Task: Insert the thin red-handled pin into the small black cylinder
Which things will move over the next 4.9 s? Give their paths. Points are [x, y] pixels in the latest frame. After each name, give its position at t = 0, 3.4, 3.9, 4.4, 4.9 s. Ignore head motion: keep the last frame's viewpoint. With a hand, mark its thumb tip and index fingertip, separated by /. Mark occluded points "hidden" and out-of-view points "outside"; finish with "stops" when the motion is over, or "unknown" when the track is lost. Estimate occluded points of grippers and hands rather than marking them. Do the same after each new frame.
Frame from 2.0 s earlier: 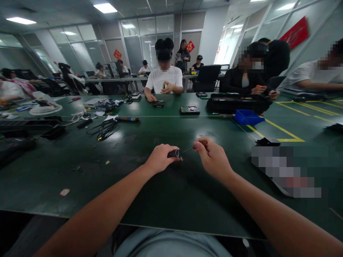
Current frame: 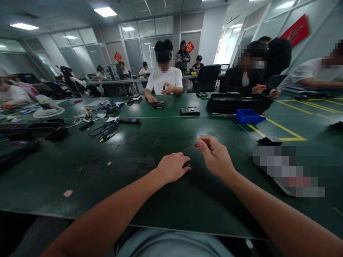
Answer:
small black cylinder with silver rim: [186, 163] hidden hidden hidden [161, 143]

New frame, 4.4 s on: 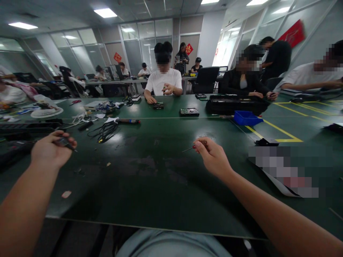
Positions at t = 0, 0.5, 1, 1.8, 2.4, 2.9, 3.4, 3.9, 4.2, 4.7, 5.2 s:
small black cylinder with silver rim: hidden [160, 144] [174, 155] [173, 153] stops

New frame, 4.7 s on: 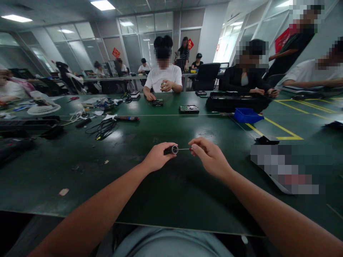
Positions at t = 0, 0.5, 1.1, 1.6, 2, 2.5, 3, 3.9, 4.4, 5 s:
right hand: [193, 145]/[189, 145] [198, 136]/[194, 140] [199, 136]/[195, 140] [198, 138]/[194, 141] [192, 142]/[194, 147] [194, 141]/[190, 144] [195, 143]/[191, 143] [194, 142]/[193, 142] [199, 135]/[197, 141] [194, 141]/[194, 146]

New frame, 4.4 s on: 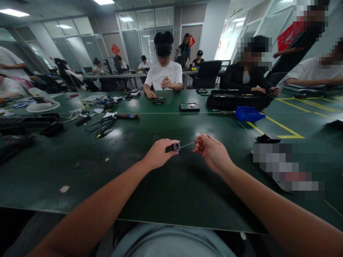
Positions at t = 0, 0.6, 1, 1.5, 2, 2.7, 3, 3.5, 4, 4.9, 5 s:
right hand: [200, 132]/[198, 138] [195, 138]/[195, 143] [195, 140]/[191, 144] [195, 140]/[193, 140] [201, 132]/[199, 138] [194, 138]/[196, 143] [195, 141]/[192, 145] stops

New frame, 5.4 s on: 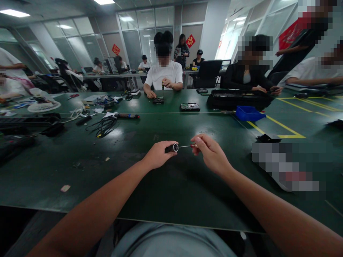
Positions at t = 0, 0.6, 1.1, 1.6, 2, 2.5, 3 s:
left hand: [176, 153]/[179, 144] [177, 149]/[180, 139] [178, 152]/[180, 142] [177, 154]/[180, 144] [175, 148]/[176, 140] [182, 154]/[182, 152] [185, 160]/[185, 156]
right hand: [195, 140]/[191, 141] [200, 132]/[198, 138] [200, 134]/[197, 138] [196, 138]/[195, 141] stops

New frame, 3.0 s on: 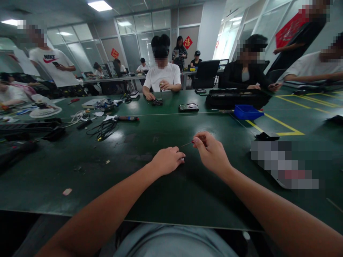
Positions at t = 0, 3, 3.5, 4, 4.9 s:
small black cylinder with silver rim: hidden hidden hidden [71, 141] [175, 154]

